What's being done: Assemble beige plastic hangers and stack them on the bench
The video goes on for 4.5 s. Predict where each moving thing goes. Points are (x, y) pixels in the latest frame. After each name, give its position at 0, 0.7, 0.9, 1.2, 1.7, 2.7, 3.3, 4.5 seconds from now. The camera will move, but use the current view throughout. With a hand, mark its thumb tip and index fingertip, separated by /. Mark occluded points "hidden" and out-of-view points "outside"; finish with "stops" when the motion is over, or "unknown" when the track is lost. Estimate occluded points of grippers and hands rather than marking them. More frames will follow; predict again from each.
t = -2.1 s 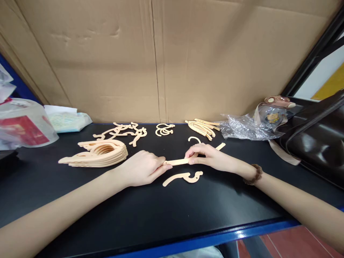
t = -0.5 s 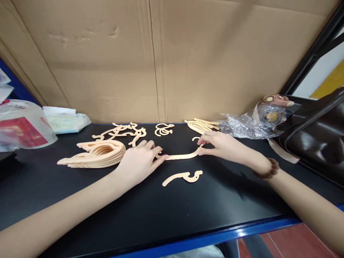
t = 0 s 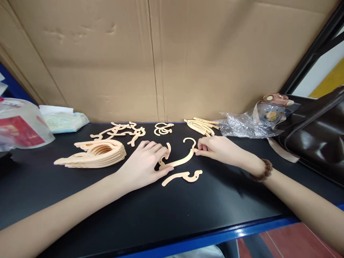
beige folding hanger: (185, 156) (180, 155) (180, 156) (174, 159) (174, 165) (140, 164) (138, 165) (141, 164)
beige notched hanger end piece: (183, 176) (183, 176) (183, 176) (183, 176) (199, 164) (194, 161) (194, 161) (195, 170)
left hand: (173, 167)/(168, 157) (158, 155)/(174, 146) (157, 156)/(174, 147) (162, 152)/(168, 148) (167, 153)/(168, 157) (179, 181)/(172, 182) (178, 171)/(172, 177) (185, 175)/(177, 179)
right hand: (195, 152)/(203, 153) (195, 153)/(187, 155) (195, 155)/(186, 156) (186, 173)/(183, 161) (201, 160)/(208, 162) (200, 164)/(194, 165) (191, 156)/(199, 163) (190, 166)/(206, 172)

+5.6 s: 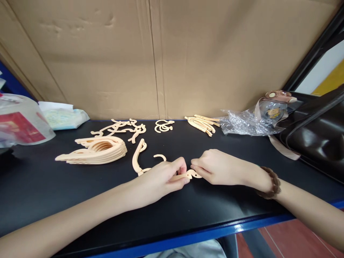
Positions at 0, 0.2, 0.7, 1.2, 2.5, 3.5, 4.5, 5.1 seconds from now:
beige folding hanger: (144, 163) (144, 164) (143, 159) (152, 157) (145, 153) stops
beige notched hanger end piece: (195, 173) (195, 173) (195, 167) (197, 174) (193, 165) (189, 160) (191, 169) (194, 166)
left hand: (190, 178)/(180, 181) (189, 176)/(180, 179) (182, 165)/(177, 172) (187, 174)/(180, 179) (184, 166)/(177, 167) (185, 163)/(176, 166) (185, 169)/(178, 169) (183, 169)/(184, 166)
right hand: (196, 168)/(206, 175) (196, 167)/(207, 174) (197, 163)/(209, 168) (192, 166)/(206, 173) (186, 161)/(200, 170) (187, 162)/(197, 171) (188, 171)/(192, 172) (187, 168)/(195, 166)

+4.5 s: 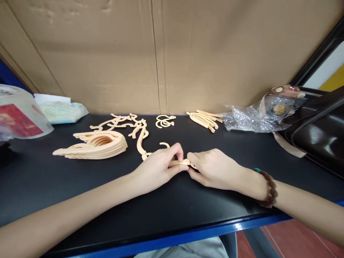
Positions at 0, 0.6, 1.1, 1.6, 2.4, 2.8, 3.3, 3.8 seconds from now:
beige folding hanger: (146, 150) (148, 149) (178, 146) (178, 149) (197, 161) (194, 162) (187, 161) (163, 164)
beige notched hanger end piece: (193, 165) (197, 162) (208, 135) (199, 151) (201, 146) hidden hidden hidden
left hand: (187, 165)/(180, 165) (185, 165)/(186, 162) (178, 157)/(186, 155) (172, 150)/(178, 146) (167, 155)/(185, 148) (178, 166)/(188, 161) (180, 172)/(189, 155) (170, 174)/(172, 164)
right hand: (190, 167)/(194, 168) (190, 164)/(197, 163) (211, 145)/(212, 149) (204, 150)/(205, 155) (206, 140)/(205, 142) (194, 149)/(193, 152) (194, 172)/(187, 150) (191, 181)/(183, 169)

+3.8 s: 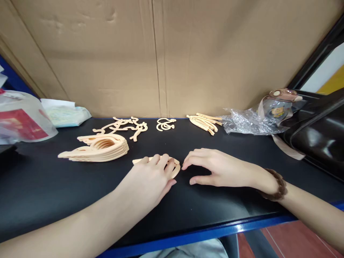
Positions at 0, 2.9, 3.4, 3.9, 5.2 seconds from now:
beige folding hanger: (164, 166) (87, 172) stops
pair of beige notched hanger end pieces: hidden (138, 129) (138, 131) (144, 131) (181, 158)
left hand: (171, 177)/(173, 166) (161, 155)/(171, 142) (148, 130)/(144, 131) (145, 124)/(142, 129) (182, 165)/(185, 148)
right hand: (191, 183)/(183, 171) (192, 180)/(186, 172) (192, 180)/(187, 171) (193, 179)/(189, 171) (171, 126)/(174, 126)

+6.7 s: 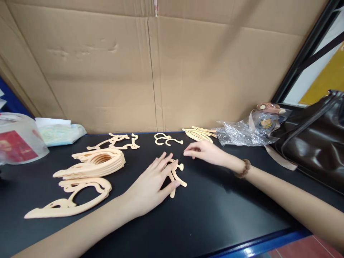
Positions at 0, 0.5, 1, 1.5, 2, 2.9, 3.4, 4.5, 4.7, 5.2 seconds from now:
pair of beige notched hanger end pieces: (175, 178) (175, 178) (175, 178) (175, 178) (175, 178) (171, 182) (174, 189) (176, 193) stops
beige hanger hook: (176, 164) (176, 164) (176, 164) (176, 164) (176, 164) (173, 173) (176, 180) (172, 180) stops
beige curved hanger arm: hidden hidden (205, 147) (203, 147) (218, 159) (213, 167) (207, 158) (170, 162) (169, 164) (161, 164)
beige curved hanger arm: hidden hidden (194, 143) (193, 144) (198, 149) (186, 159) (178, 156) stops
left hand: (178, 180)/(178, 160) (177, 177)/(178, 167) (176, 174)/(178, 166) (176, 174)/(178, 167) (175, 172)/(176, 164) (163, 167)/(172, 165) (167, 167)/(176, 164) (159, 165)/(164, 168) (158, 167)/(164, 171) (162, 164)/(162, 172)
right hand: (186, 152)/(186, 153) (200, 143)/(201, 146) (199, 143)/(200, 147) (194, 142)/(193, 142) (209, 157)/(201, 153) (195, 165)/(193, 162) (195, 158)/(194, 152) (183, 156)/(179, 157) (180, 161)/(178, 160) (170, 178)/(179, 178)

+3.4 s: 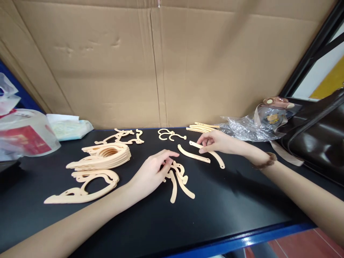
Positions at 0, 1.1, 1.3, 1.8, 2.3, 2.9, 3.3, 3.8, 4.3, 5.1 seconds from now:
beige hanger hook: (180, 173) (176, 173) (176, 173) (175, 172) (177, 161) (180, 165) (183, 148) (192, 157) (184, 147) (183, 147)
beige curved hanger arm: (210, 152) (173, 156) (172, 158) (164, 157) (161, 153) (164, 158) (155, 159) (157, 164) (157, 163) (164, 162)
left hand: (171, 160)/(179, 157) (163, 158)/(168, 162) (162, 160)/(168, 165) (166, 157)/(166, 166) (168, 152)/(165, 159) (172, 157)/(167, 163) (167, 157)/(174, 151) (179, 168)/(182, 162) (176, 161)/(174, 161) (179, 165)/(165, 169)
right hand: (198, 152)/(197, 147) (186, 150)/(183, 151) (183, 155)/(181, 154) (174, 171)/(182, 171) (178, 167)/(184, 167) (176, 155)/(179, 160) (188, 141)/(187, 144) (188, 145)/(198, 152) (180, 148)/(178, 154) (180, 152)/(177, 142)

